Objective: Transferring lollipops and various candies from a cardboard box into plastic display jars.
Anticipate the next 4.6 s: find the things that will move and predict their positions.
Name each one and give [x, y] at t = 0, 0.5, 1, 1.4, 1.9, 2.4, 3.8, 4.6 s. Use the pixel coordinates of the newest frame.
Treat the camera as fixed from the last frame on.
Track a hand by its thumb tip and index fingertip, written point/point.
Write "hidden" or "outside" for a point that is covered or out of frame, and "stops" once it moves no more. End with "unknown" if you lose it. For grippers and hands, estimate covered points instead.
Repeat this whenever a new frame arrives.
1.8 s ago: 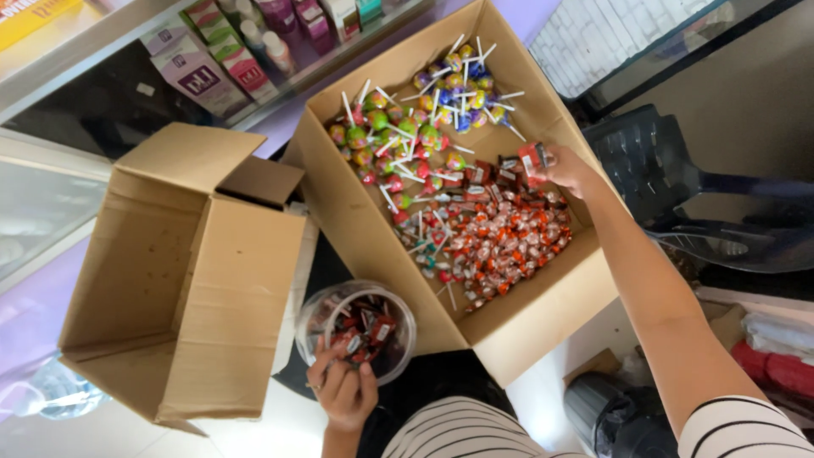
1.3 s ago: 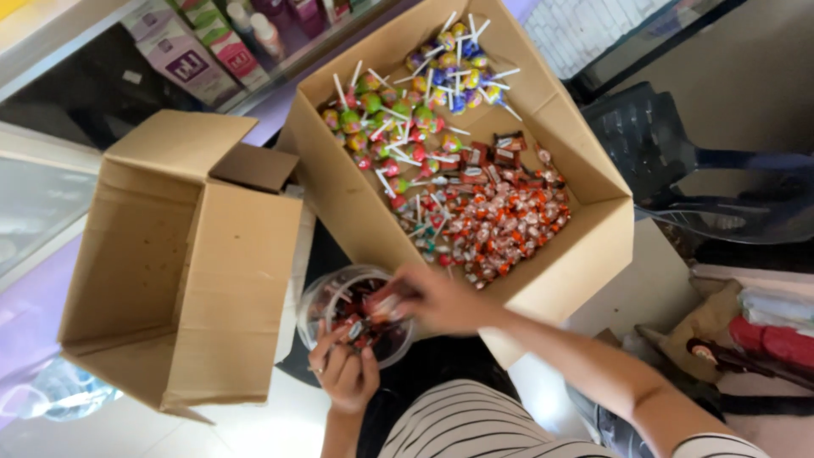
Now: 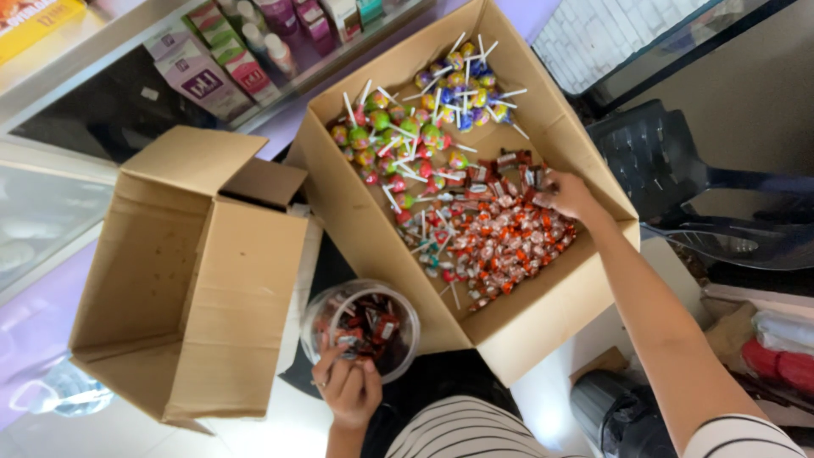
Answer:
clear plastic jar with white label: [360, 331] [363, 329] [359, 326] [358, 331] [363, 325] [363, 312] [366, 309] [361, 305]
bunch of red-brown wrapped candies: [541, 186] [413, 313] hidden hidden hidden hidden hidden hidden
bunch of red-brown wrapped candies: hidden [515, 158] [515, 158] [509, 158] [505, 158] [506, 140] hidden hidden
left hand: [366, 358]/[366, 368] [370, 359]/[370, 367] [366, 371]/[364, 378] [375, 361]/[369, 377] [385, 356]/[381, 368] [380, 344]/[372, 355] [368, 339]/[359, 353] [368, 334]/[364, 345]
right hand: [537, 201]/[545, 188] [429, 326]/[425, 311] [381, 378]/[351, 354] [493, 178]/[484, 165] [509, 168]/[515, 143] [513, 159]/[509, 154] [485, 257]/[489, 226] [556, 219]/[551, 213]

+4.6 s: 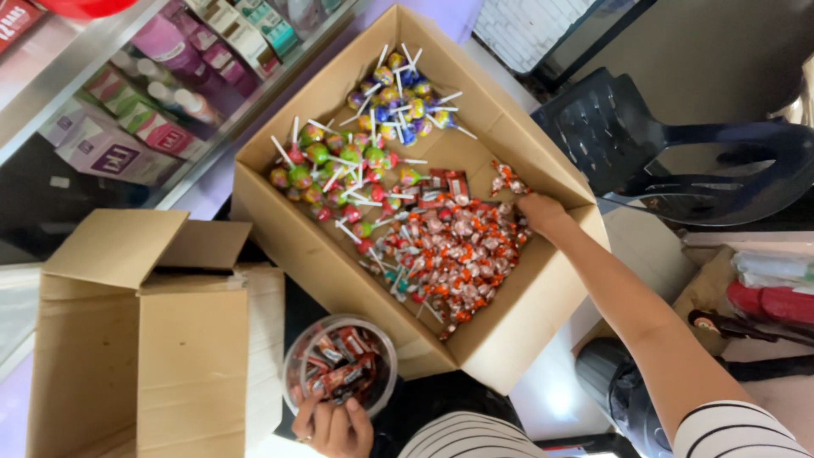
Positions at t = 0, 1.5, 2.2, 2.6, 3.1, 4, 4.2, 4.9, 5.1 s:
clear plastic jar with white label: [340, 366] [337, 386] [330, 393] [330, 385] [331, 385] [327, 390] [328, 387] [317, 400] [313, 408]
Cloud 9 chocolate bar: hidden hidden hidden hidden hidden hidden [451, 187] [410, 298] [395, 321]
bunch of red-brown wrapped candies: hidden hidden hidden [474, 189] [419, 254] hidden hidden hidden hidden
left hand: [351, 397]/[349, 407] [356, 413]/[356, 428] [349, 412]/[347, 431] [348, 407]/[348, 424] [348, 406]/[348, 424] [349, 412]/[351, 428] [348, 409]/[350, 426] [326, 426]/[327, 443] [318, 435]/[319, 449]
right hand: [530, 218]/[524, 212] [360, 393]/[375, 374] [428, 205]/[446, 173] [463, 195]/[471, 182] [429, 250]/[426, 234] [447, 210]/[450, 192] [445, 200]/[448, 190] [417, 315]/[438, 328] [391, 353]/[413, 359]

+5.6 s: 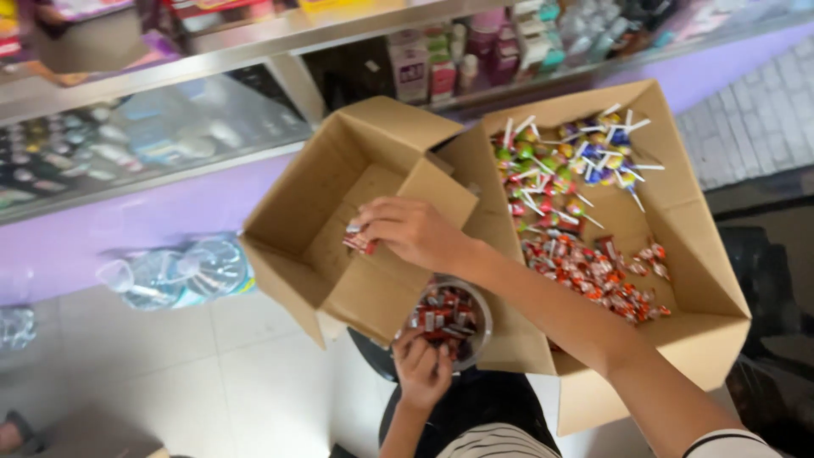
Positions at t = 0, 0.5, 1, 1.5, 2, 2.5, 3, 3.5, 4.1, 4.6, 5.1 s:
clear plastic jar with white label: [443, 323] [443, 324] [444, 309] [456, 304] [456, 304] [462, 300] [462, 304] [468, 304] [481, 328] [535, 388] outside
Cloud 9 chocolate bar: [360, 238] [352, 226] [345, 215] [345, 215] hidden hidden hidden hidden hidden hidden hidden
bunch of red-brown wrapped candies: hidden hidden hidden [567, 228] [594, 201] hidden hidden hidden hidden hidden hidden
red-brown wrapped candy: hidden hidden hidden hidden hidden [636, 199] [616, 232] [564, 237] [543, 341] hidden hidden
left hand: [440, 345]/[437, 353] [440, 349]/[438, 354] [442, 336]/[439, 346] [460, 331]/[456, 343] [458, 331]/[455, 341] [461, 326]/[459, 340] [464, 331]/[461, 342] [468, 333]/[464, 345] [496, 372]/[476, 367] [575, 424]/[551, 423] outside
right hand: [374, 241]/[363, 237] [370, 259]/[350, 240] [589, 209]/[592, 207] [562, 240]/[572, 213] [594, 215]/[608, 196] [522, 276]/[517, 270] [610, 246]/[613, 221] [575, 266]/[562, 253] [541, 357]/[543, 346] [671, 402]/[666, 398] outside

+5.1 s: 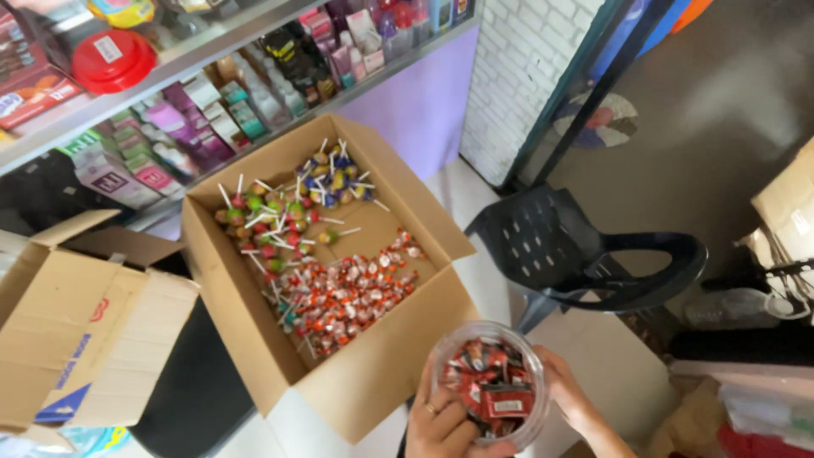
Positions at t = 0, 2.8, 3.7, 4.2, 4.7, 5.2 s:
clear plastic jar with white label: [487, 384] hidden hidden [339, 109] [321, 83] [326, 85]
red screw lid: [113, 59] [113, 59] [49, 77] [69, 110] [337, 125] [342, 114]
right hand: [535, 357]/[520, 350] outside [95, 40]/[20, 2] [122, 94]/[45, 52] [375, 69]/[287, 67] [373, 65]/[288, 49]

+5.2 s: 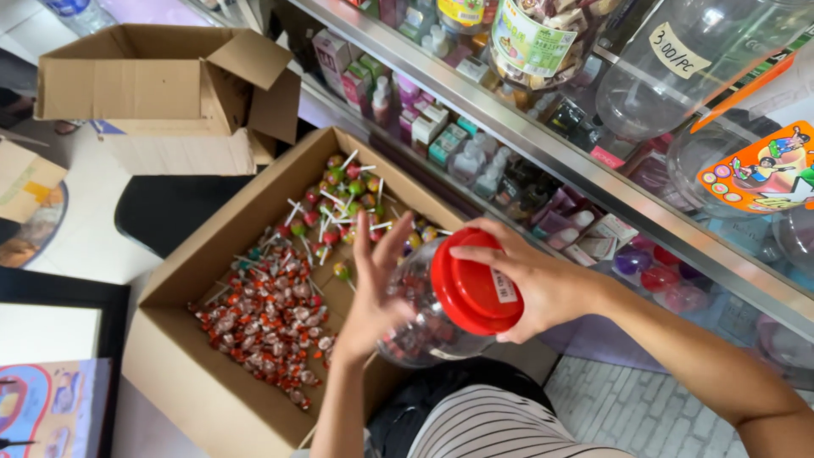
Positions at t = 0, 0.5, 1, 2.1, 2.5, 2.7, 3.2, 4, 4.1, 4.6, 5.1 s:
clear plastic jar with white label: [432, 309] [437, 339] [440, 347] [450, 354] [461, 351] [456, 352] [459, 349] [464, 346] [466, 349] [478, 346] [587, 343]
red screw lid: [478, 281] [524, 318] [529, 327] [546, 339] [554, 337] [557, 340] [557, 339] [559, 331] [557, 333] [585, 348] [740, 342]
left hand: [435, 310]/[386, 215] [431, 268]/[429, 288] [434, 280]/[430, 295] [440, 291]/[441, 291] [447, 291]/[442, 291] [450, 289]/[444, 292] [451, 282]/[442, 290] [445, 291]/[445, 290] [447, 291]/[443, 292] [417, 284]/[444, 298] [469, 309]/[490, 280]
right hand: [502, 344]/[455, 250] [532, 383]/[521, 278] [532, 398]/[524, 282] [547, 346]/[537, 277] [550, 335]/[537, 298] [575, 367]/[555, 282] [563, 346]/[546, 282] [550, 370]/[543, 290] [547, 358]/[543, 289] [559, 392]/[575, 310] [714, 396]/[752, 341]

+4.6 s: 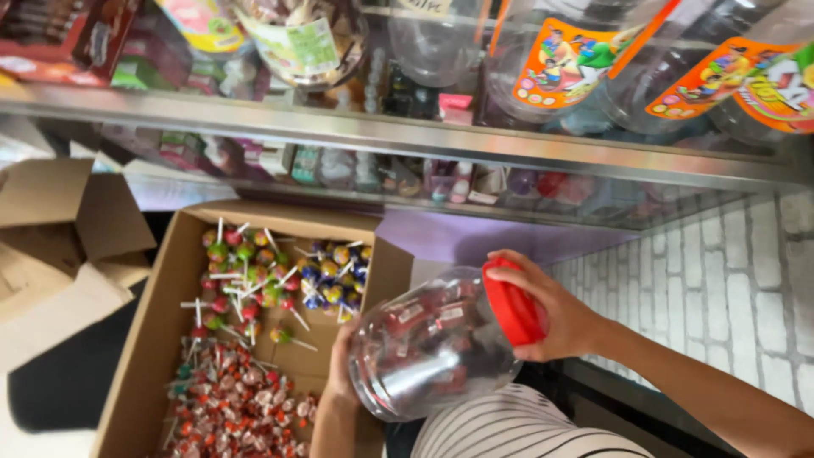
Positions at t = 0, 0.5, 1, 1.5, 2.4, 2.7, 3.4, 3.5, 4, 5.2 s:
clear plastic jar with white label: [432, 345] [509, 300] [684, 273] outside [757, 310] [769, 304] [735, 256] [767, 222] outside outside
red screw lid: [514, 302] [615, 239] outside outside outside outside outside outside outside outside
yellow-lidded jar with pink lollipop label: [771, 83] [771, 83] [771, 83] [771, 83] outside outside outside outside outside outside
left hand: [354, 315]/[388, 310] [398, 327]/[410, 281] [613, 336]/[560, 263] outside outside outside outside outside outside outside
right hand: [514, 350]/[491, 271] [619, 300]/[632, 226] outside outside outside outside outside/[805, 265] outside outside [758, 129]/outside

